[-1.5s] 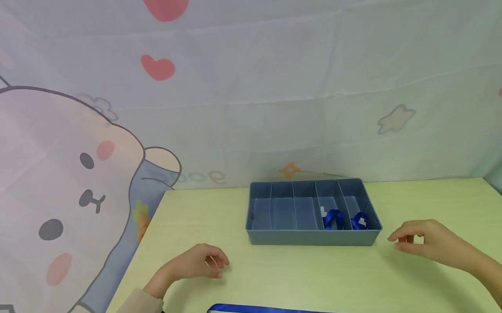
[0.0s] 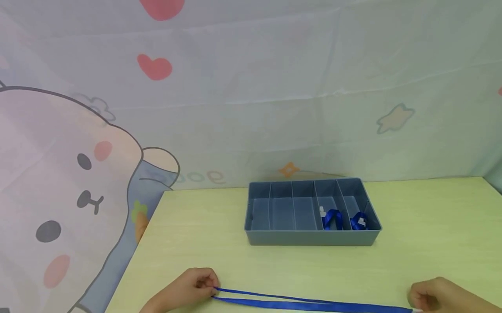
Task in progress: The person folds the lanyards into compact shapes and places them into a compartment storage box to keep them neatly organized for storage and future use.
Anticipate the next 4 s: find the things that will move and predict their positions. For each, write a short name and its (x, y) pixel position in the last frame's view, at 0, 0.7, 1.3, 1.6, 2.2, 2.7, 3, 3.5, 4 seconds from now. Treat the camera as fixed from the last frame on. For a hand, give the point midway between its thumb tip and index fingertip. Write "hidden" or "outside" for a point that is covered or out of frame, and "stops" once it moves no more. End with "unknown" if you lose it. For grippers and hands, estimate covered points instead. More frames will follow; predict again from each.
blue lanyard with white clip: (314, 304) (312, 271) (315, 253) (317, 250) (317, 244) (317, 241) (318, 235) (318, 231) (324, 224)
left hand: (218, 282) (214, 256) (215, 248) (215, 244) (215, 240) (215, 237) (215, 232) (214, 229) (216, 225)
right hand: (404, 299) (401, 265) (406, 246) (408, 245) (409, 236) (410, 232) (415, 227) (417, 220) (424, 209)

